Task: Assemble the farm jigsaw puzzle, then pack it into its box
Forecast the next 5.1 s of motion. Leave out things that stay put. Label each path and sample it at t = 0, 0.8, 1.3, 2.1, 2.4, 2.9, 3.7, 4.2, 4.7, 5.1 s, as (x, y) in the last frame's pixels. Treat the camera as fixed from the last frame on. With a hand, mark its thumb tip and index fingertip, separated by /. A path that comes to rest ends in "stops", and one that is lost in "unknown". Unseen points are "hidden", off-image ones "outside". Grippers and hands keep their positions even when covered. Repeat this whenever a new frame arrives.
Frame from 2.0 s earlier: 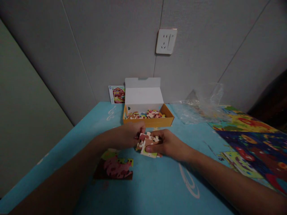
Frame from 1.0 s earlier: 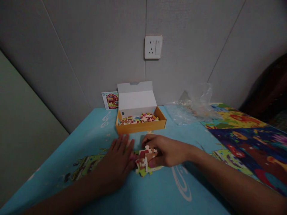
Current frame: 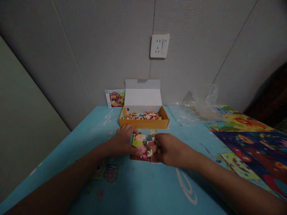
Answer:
stack of farm puzzle pieces: (152, 149) (154, 150) (152, 148) (156, 129) (147, 141) (146, 137) (145, 134) (144, 136) stops
pink pig puzzle section: (139, 148) (143, 147) (140, 139) (141, 146) hidden hidden hidden hidden hidden hidden
left hand: (140, 154)/(138, 136) (143, 149)/(144, 138) (141, 134)/(141, 131) (144, 151)/(140, 141) (139, 139)/(145, 135) (140, 143)/(145, 135) (142, 135)/(143, 124) (142, 137)/(144, 128) (138, 138)/(141, 128) (142, 143)/(143, 128)
right hand: (155, 159)/(156, 150) (155, 163)/(156, 154) (150, 157)/(150, 143) (153, 135)/(155, 134) (145, 147)/(148, 136) (147, 145)/(147, 133) (142, 141)/(147, 134) (145, 141)/(144, 133) (146, 139)/(149, 135) (146, 140)/(146, 140)

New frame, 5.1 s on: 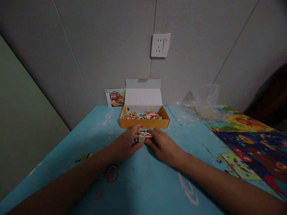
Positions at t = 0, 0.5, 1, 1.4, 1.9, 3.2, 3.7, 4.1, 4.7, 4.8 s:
yellow puzzle box: (144, 117) (144, 117) (144, 117) (144, 117) (144, 117) (145, 132) (148, 134) (148, 139) (146, 129) (145, 127)
left hand: (142, 143)/(143, 128) (145, 145)/(142, 140) (142, 140)/(139, 139) (139, 138)/(135, 141) (142, 139)/(138, 143) (128, 122)/(124, 115) (108, 104)/(122, 116) (132, 149)/(139, 133) (128, 142)/(131, 117) (128, 139)/(130, 115)
right hand: (146, 140)/(146, 140) (147, 140)/(145, 139) (147, 139)/(147, 138) (148, 139)/(150, 141) (145, 142)/(150, 142) (167, 116)/(162, 118) (182, 104)/(166, 112) (167, 148)/(155, 124) (164, 141)/(158, 115) (164, 139)/(159, 114)

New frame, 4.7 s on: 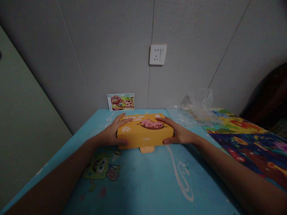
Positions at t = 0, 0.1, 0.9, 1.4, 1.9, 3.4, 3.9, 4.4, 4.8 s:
yellow puzzle box: (145, 131) (144, 130) (143, 128) (143, 125) (144, 126) (173, 111) stops
clear plastic bag: (200, 107) (200, 107) (200, 107) (200, 107) (200, 107) (206, 92) (152, 113) (151, 114) (148, 114)
dark blue forest animal puzzle: (255, 155) (255, 155) (255, 155) (255, 155) (255, 155) (255, 155) (255, 155) (270, 167) (266, 168)
left hand: (129, 143)/(131, 120) (129, 141)/(130, 118) (130, 132)/(131, 121) (128, 134)/(128, 119) (127, 137)/(127, 118) (164, 115)/(157, 106) (153, 120)/(151, 116) (149, 118)/(149, 115) (146, 117)/(147, 114)
right hand: (163, 143)/(157, 119) (162, 141)/(157, 118) (148, 139)/(145, 120) (173, 122)/(180, 118) (180, 117)/(191, 108) (199, 114)/(192, 107) (169, 141)/(159, 131) outside (285, 152)/outside

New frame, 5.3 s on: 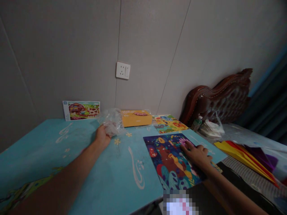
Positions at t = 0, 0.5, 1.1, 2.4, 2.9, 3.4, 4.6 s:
clear plastic bag: (111, 122) (86, 117) (108, 131) (107, 135) (102, 139) (106, 138) (104, 140)
dark blue forest animal puzzle: (175, 160) (114, 186) (112, 183) stops
left hand: (110, 124)/(111, 121) (87, 118)/(87, 116) (104, 130)/(104, 125) (103, 129)/(104, 130) (100, 124)/(101, 128) (100, 126)/(99, 131) (95, 127)/(94, 130)
right hand: (183, 144)/(189, 142) (129, 159)/(141, 143) (114, 134)/(114, 138) (118, 130)/(120, 136) unknown

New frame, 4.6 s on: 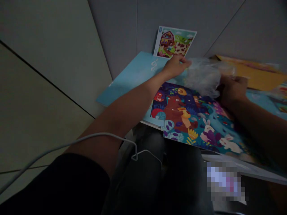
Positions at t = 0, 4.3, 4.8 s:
clear plastic bag: (205, 76) (206, 79) (224, 74)

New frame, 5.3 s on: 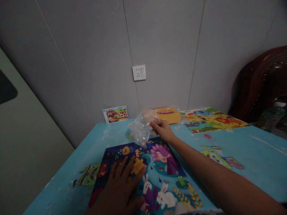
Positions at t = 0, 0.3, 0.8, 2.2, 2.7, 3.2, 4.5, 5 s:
clear plastic bag: (143, 127) (141, 131) (140, 121) (136, 126) (150, 148) (126, 126) (129, 123) (149, 139)
pair of orange-backed puzzle pieces: (136, 166) (136, 168) (130, 159) (130, 159) (130, 159) (130, 159) (151, 130) hidden
left hand: (140, 200)/(146, 172) (139, 211)/(152, 193) (136, 160)/(142, 146) (119, 128)/(118, 127) (130, 135)/(130, 129) (113, 129)/(113, 128) (116, 131)/(115, 131) (127, 133)/(132, 136)
right hand: (151, 122)/(153, 130) (149, 126)/(151, 133) (151, 123)/(150, 130) (147, 132)/(144, 138) (138, 163)/(135, 129) (141, 142)/(138, 142) (141, 133)/(139, 131) (141, 134)/(136, 131)

